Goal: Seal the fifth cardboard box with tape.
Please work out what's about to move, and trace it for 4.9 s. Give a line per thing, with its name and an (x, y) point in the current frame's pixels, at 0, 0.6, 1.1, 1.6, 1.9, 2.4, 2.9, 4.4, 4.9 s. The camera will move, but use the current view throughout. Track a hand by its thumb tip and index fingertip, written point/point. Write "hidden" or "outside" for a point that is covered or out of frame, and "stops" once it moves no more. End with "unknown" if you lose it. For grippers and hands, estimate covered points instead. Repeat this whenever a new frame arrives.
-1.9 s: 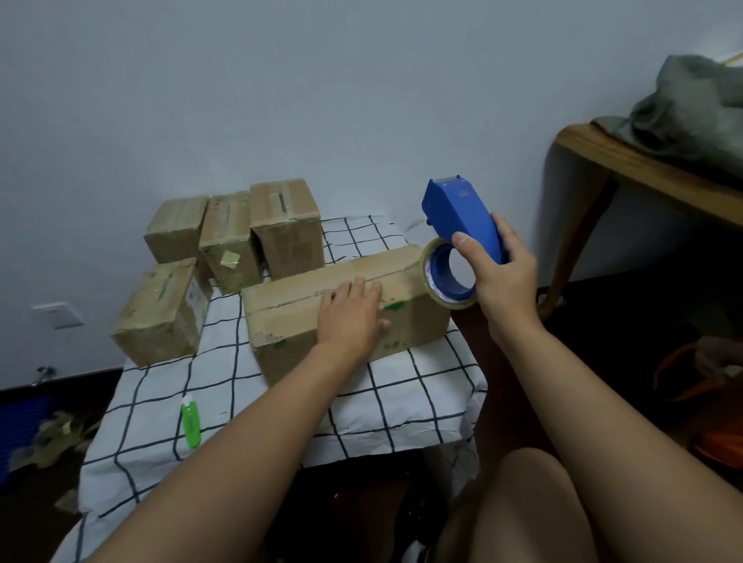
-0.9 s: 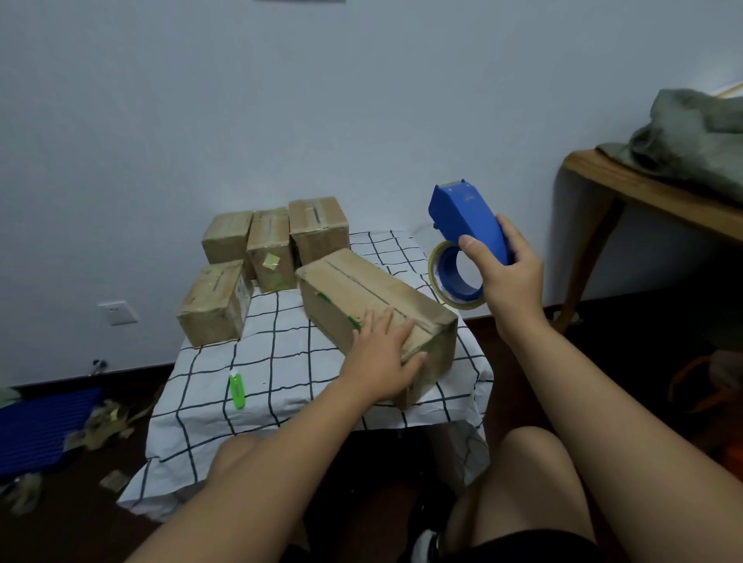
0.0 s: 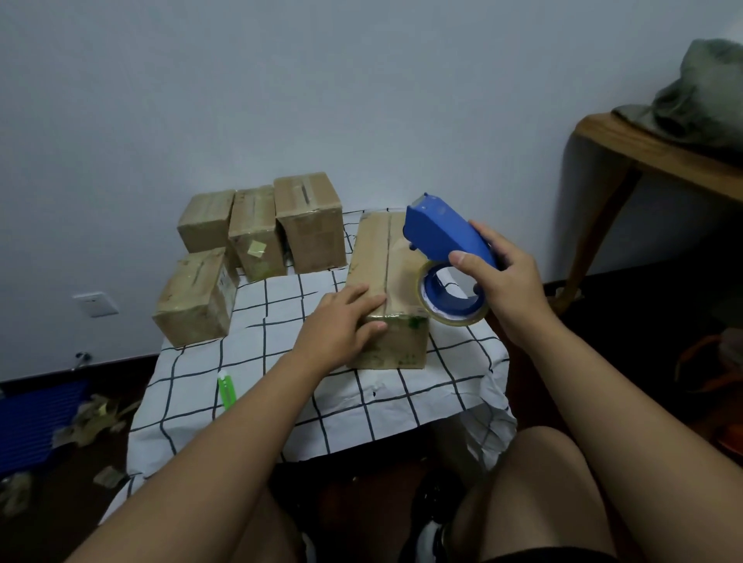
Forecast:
blue tape dispenser: (448, 255) (433, 278) (439, 311) (437, 314) (443, 311) (461, 315) (452, 294) (455, 305) (456, 309)
left hand: (385, 320)/(382, 291) (344, 258)/(377, 304) (370, 299)/(371, 312) (366, 288)/(361, 310) (354, 281)/(348, 302) (344, 295)/(338, 314) (336, 299)/(335, 309) (342, 307)/(326, 300) (388, 338)/(399, 307)
right hand: (454, 255)/(468, 221) (445, 286)/(441, 240) (449, 331)/(443, 268) (446, 340)/(434, 274) (451, 334)/(436, 270) (465, 333)/(450, 276) (448, 301)/(434, 256) (453, 313)/(438, 270) (460, 317)/(441, 271)

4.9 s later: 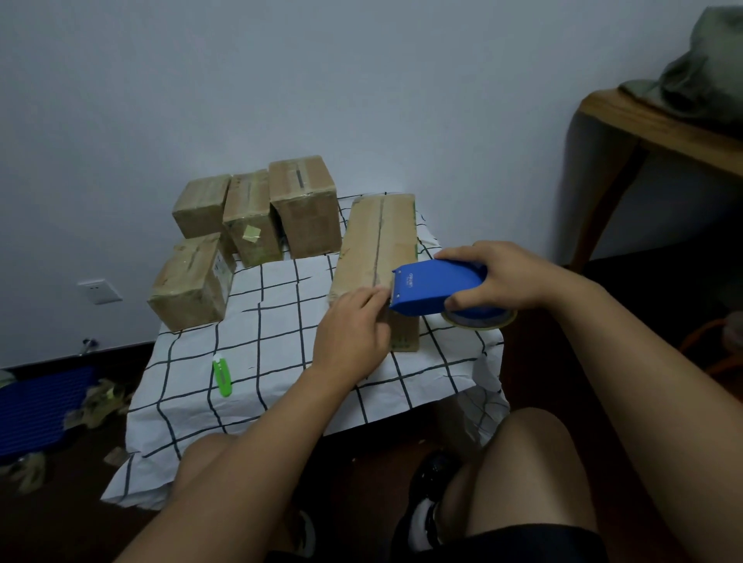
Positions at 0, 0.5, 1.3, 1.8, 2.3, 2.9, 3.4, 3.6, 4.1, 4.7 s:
blue tape dispenser: (445, 290) (482, 293) (469, 296) (460, 314) (465, 250) (455, 243) (455, 237) (443, 226) (418, 229) (389, 231)
left hand: (378, 320)/(389, 289) (384, 324)/(390, 298) (402, 333)/(406, 292) (402, 334)/(408, 293) (420, 310)/(417, 294) (423, 305)/(411, 303) (420, 307)/(413, 296) (400, 303)/(408, 287) (403, 308)/(403, 291) (384, 303)/(382, 292)
right hand: (447, 298)/(432, 253) (482, 299)/(467, 254) (464, 307)/(450, 271) (460, 330)/(468, 293) (457, 263)/(487, 225) (451, 237)/(474, 212) (451, 230)/(475, 202) (439, 221)/(465, 193) (414, 229)/(433, 213) (382, 231)/(409, 209)

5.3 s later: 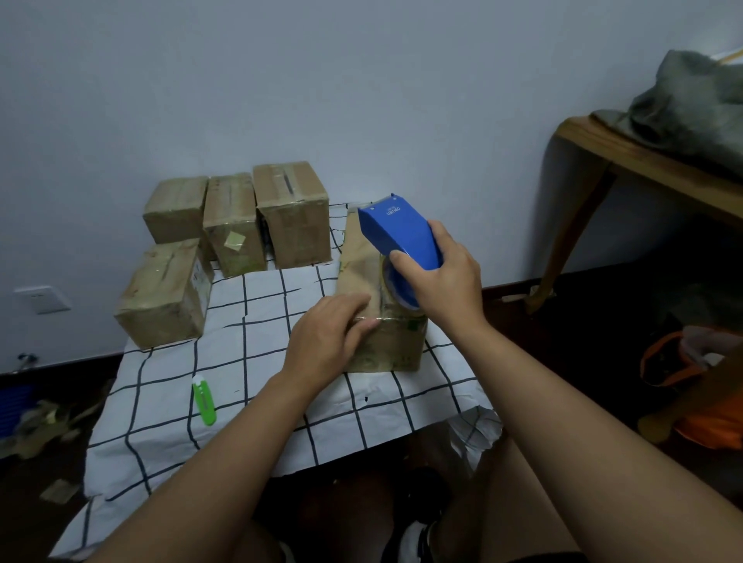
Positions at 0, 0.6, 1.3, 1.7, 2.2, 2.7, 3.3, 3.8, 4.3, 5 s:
blue tape dispenser: (401, 246) (399, 245) (404, 246) (403, 247) (405, 248) (403, 248) (404, 249) (404, 250) (409, 248) (447, 240)
left hand: (376, 317)/(367, 303) (364, 320)/(358, 309) (349, 325)/(343, 303) (341, 320)/(344, 303) (338, 323)/(332, 310) (343, 357)/(330, 313) (347, 342)/(339, 310) (354, 337)/(344, 307) (383, 347)/(374, 311) (396, 327)/(388, 307)
right hand: (395, 250)/(420, 229) (395, 252)/(418, 230) (399, 253)/(419, 234) (398, 252)/(420, 231) (401, 251)/(422, 232) (398, 251)/(421, 231) (400, 251)/(421, 230) (397, 253)/(420, 230) (405, 253)/(424, 231) (441, 242)/(460, 224)

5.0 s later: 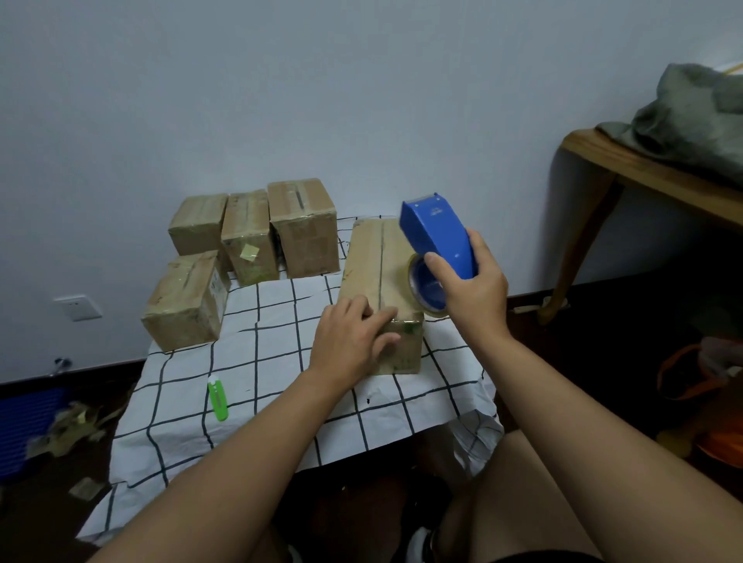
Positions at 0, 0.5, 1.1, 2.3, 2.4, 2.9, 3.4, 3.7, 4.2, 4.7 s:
long cardboard box: (381, 293) (386, 290) (388, 288) (392, 284) (396, 278) (388, 228) (378, 224) (375, 219) (368, 224) (368, 224)
blue tape dispenser: (438, 250) (462, 267) (459, 260) (472, 251) (479, 243) (462, 216) (440, 223) (437, 225) (416, 251) (395, 286)
left hand: (393, 332)/(386, 313) (393, 331)/(392, 307) (409, 327)/(412, 303) (403, 327)/(405, 280) (407, 316)/(408, 269) (400, 265)/(399, 227) (390, 256)/(391, 223) (388, 249)/(386, 215) (351, 226)/(379, 272) (343, 267)/(346, 270)
right hand: (431, 251)/(450, 235) (456, 265)/(476, 245) (454, 258)/(470, 241) (470, 247)/(485, 231) (477, 238)/(492, 224) (461, 212)/(477, 203) (437, 219)/(450, 213) (434, 222)/(451, 215) (421, 252)/(429, 229) (397, 304)/(406, 252)

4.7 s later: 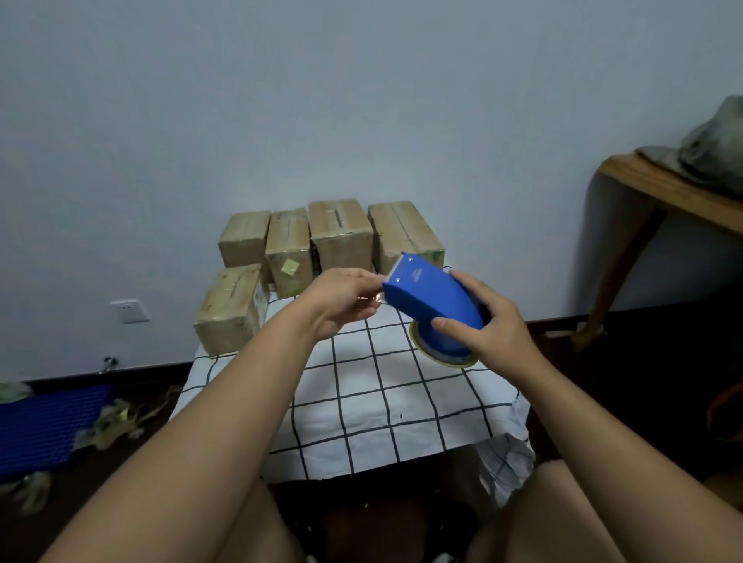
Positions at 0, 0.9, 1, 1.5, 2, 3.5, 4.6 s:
blue tape dispenser: (435, 305) (428, 335) (428, 337) (425, 335) (406, 333) (411, 317) (459, 313)
left hand: (384, 285)/(388, 288) (358, 284)/(349, 301) (346, 277)/(340, 296) (340, 240)/(335, 259) (378, 252)/(373, 257) (420, 339)/(400, 311) (387, 351)/(401, 334)
right hand: (438, 323)/(446, 273) (432, 362)/(437, 302) (434, 363)/(439, 305) (429, 363)/(439, 305) (423, 331)/(424, 301) (418, 315)/(430, 300) (461, 325)/(468, 330)

